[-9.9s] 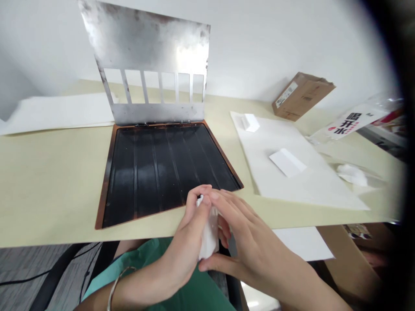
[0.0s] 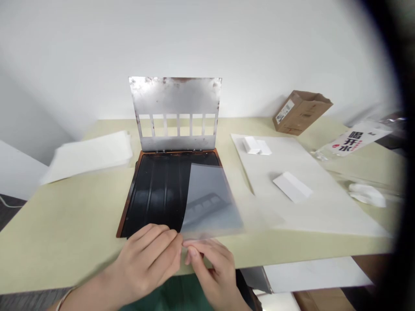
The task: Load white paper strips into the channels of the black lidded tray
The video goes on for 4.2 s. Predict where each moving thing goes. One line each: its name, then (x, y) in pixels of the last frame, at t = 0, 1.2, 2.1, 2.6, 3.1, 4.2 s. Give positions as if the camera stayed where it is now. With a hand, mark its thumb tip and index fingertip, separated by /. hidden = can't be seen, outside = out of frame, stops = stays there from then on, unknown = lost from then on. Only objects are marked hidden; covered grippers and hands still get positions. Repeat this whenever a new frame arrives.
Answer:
translucent white pre-cut sheet: (227, 200) (221, 203) (188, 190) (227, 187) (244, 194) (180, 207)
clear plastic backing film: hidden hidden (249, 194) hidden hidden (233, 213)
left hand: (176, 243)/(181, 239) (168, 229)/(177, 232) (144, 191)/(144, 193) (176, 175)/(175, 179) (191, 179)/(188, 181) (149, 191)/(157, 180)
right hand: (192, 250)/(183, 250) (195, 252)/(188, 254) (287, 229)/(281, 244) (409, 250)/(391, 245) outside (263, 215)/(256, 206)

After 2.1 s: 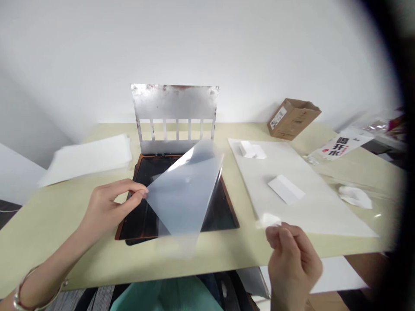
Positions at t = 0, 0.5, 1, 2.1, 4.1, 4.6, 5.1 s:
translucent white pre-cut sheet: (187, 192) (220, 188) (234, 194) (178, 209) hidden hidden (177, 198)
clear plastic backing film: (243, 194) hidden hidden (229, 214) outside outside (358, 194)
left hand: (144, 193)/(144, 195) (175, 178)/(174, 182) (189, 182)/(187, 184) (149, 193)/(156, 183) unknown
right hand: (280, 229)/(275, 243) (389, 247)/(374, 243) outside (259, 217)/(252, 208) outside outside/(406, 220) unknown

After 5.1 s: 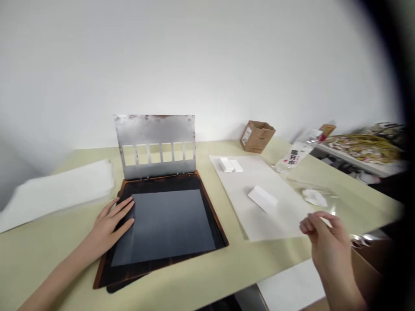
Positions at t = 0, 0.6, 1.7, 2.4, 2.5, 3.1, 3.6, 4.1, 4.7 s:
translucent white pre-cut sheet: (165, 225) (166, 226) (178, 224) (178, 228) (179, 227) (179, 227) (179, 225) (178, 223) (189, 218)
translucent white strip: hidden hidden (127, 237) (126, 224) (128, 219) (126, 218) stops
left hand: (131, 220)/(134, 203) (134, 228)/(134, 208) (133, 241)/(136, 208) (129, 220)/(134, 198) (131, 216)/(134, 196) (130, 213)/(134, 194) (129, 213)/(134, 194) (156, 227)/(158, 203) (154, 230)/(154, 200)

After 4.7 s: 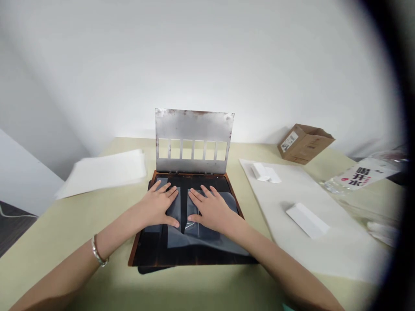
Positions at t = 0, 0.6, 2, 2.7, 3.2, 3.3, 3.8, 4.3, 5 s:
translucent white pre-cut sheet: (215, 219) (213, 218) (207, 215) (220, 214) (215, 210) (215, 210) (214, 208) (214, 208) (222, 207)
translucent white strip: (174, 216) (171, 208) (171, 204) stops
left hand: (179, 223)/(180, 193) (173, 208)/(178, 186) (189, 223)/(192, 196) (185, 214)/(190, 192) (183, 206)/(188, 189) (183, 206)/(188, 189) (188, 205)/(194, 185) (198, 210)/(201, 194) (196, 207)/(202, 189)
right hand: (190, 217)/(189, 198) (189, 216)/(186, 195) (197, 217)/(194, 199) (207, 220)/(198, 198) (202, 211)/(197, 193) unknown

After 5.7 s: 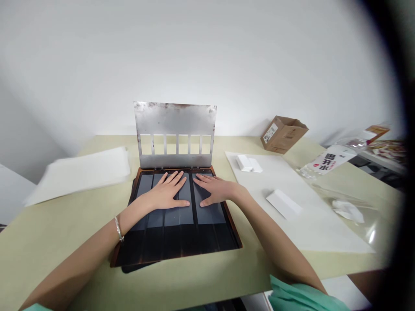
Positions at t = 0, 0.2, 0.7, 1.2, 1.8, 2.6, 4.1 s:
left hand: (184, 201)/(188, 182) (185, 201)/(188, 183) (185, 201)/(188, 182) (185, 200)/(188, 182) (182, 193)/(184, 177) (181, 189)/(181, 176) (197, 203)/(201, 187)

